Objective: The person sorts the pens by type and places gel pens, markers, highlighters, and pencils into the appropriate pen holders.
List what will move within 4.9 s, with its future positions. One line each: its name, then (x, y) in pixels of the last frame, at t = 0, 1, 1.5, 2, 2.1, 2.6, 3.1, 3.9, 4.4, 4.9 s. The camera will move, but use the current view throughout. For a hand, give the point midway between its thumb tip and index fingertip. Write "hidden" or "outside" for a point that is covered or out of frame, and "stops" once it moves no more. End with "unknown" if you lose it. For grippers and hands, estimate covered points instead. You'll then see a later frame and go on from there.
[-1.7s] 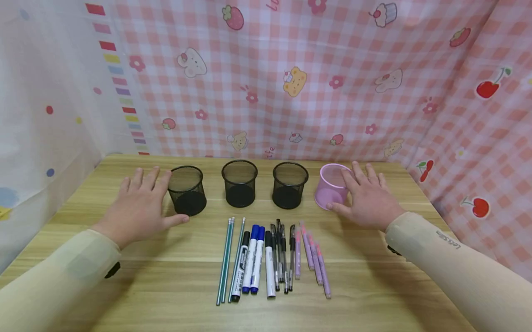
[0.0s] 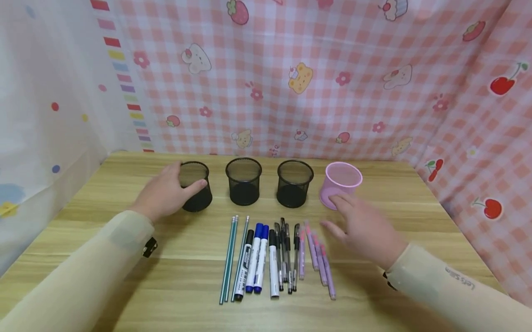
pink and purple highlighter: (328, 273) (329, 273) (336, 273) (341, 267) (340, 265) (328, 239) (305, 216) (262, 182) (242, 164) (225, 163)
right hand: (320, 206) (316, 238) (320, 242) (322, 239) (321, 235) (317, 215) (303, 193) (272, 164) (254, 152) (239, 152)

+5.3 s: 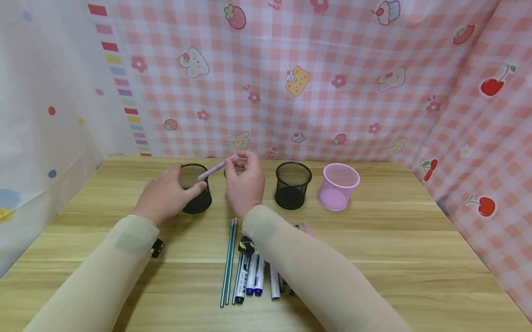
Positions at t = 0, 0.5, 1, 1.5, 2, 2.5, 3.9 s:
pink and purple highlighter: (219, 167) (213, 171) (207, 176) (196, 183) stops
right hand: (231, 157) (225, 163) (221, 168) (220, 171) (240, 170) (288, 199) (313, 237)

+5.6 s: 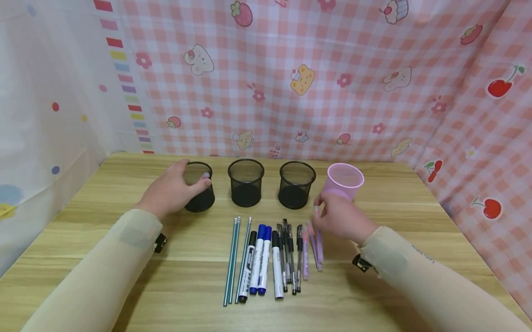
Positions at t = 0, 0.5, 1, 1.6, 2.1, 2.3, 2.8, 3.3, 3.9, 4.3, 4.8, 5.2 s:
pink and purple highlighter: (318, 235) (305, 220) (290, 206) (274, 190) (254, 176) (251, 170) (238, 167) (230, 168) (226, 169) (222, 171) (216, 173) (201, 178)
right hand: (311, 213) (303, 200) (292, 189) (281, 175) (270, 162) (266, 160) (255, 158) (244, 160) (239, 162) (235, 164) (231, 167) (229, 170)

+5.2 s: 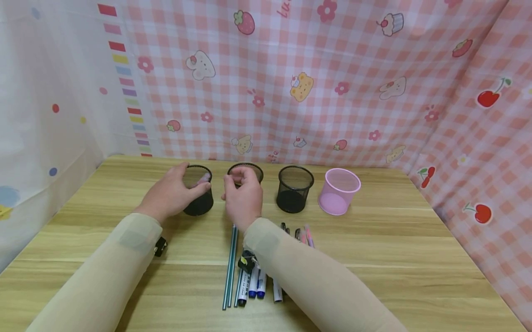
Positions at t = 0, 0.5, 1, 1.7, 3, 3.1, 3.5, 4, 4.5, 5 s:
right hand: (229, 173) (229, 176) (247, 191) (294, 211) (306, 233) (306, 233) (305, 234) (306, 234) (307, 232) (303, 223)

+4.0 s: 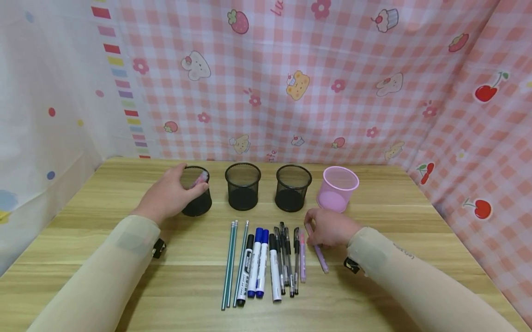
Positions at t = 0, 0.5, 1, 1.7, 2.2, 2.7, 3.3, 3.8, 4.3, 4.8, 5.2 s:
pink and purple highlighter: (318, 250) (317, 247) (315, 240) (306, 221) (295, 206) (280, 194) (265, 179) (252, 173) (233, 170) (223, 174) (221, 175)
right hand: (304, 233) (306, 231) (302, 222) (299, 203) (293, 190) (284, 179) (276, 167) (266, 162) (249, 162) (239, 165) (235, 167)

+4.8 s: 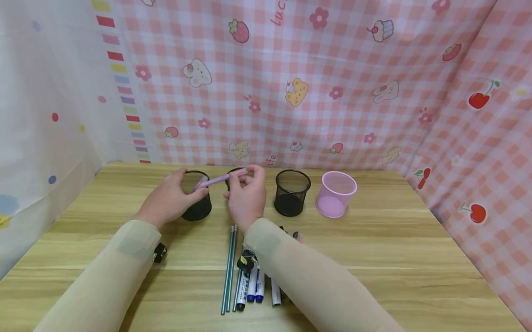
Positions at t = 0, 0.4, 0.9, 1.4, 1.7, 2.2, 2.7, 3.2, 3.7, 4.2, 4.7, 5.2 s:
pink and purple highlighter: (224, 178) (221, 179) (216, 182) (208, 184) (206, 184) (200, 187) stops
right hand: (239, 169) (236, 171) (232, 174) (226, 177) (223, 179) (219, 181) (222, 181) (238, 185) (268, 197) (292, 220) (297, 238) (300, 243)

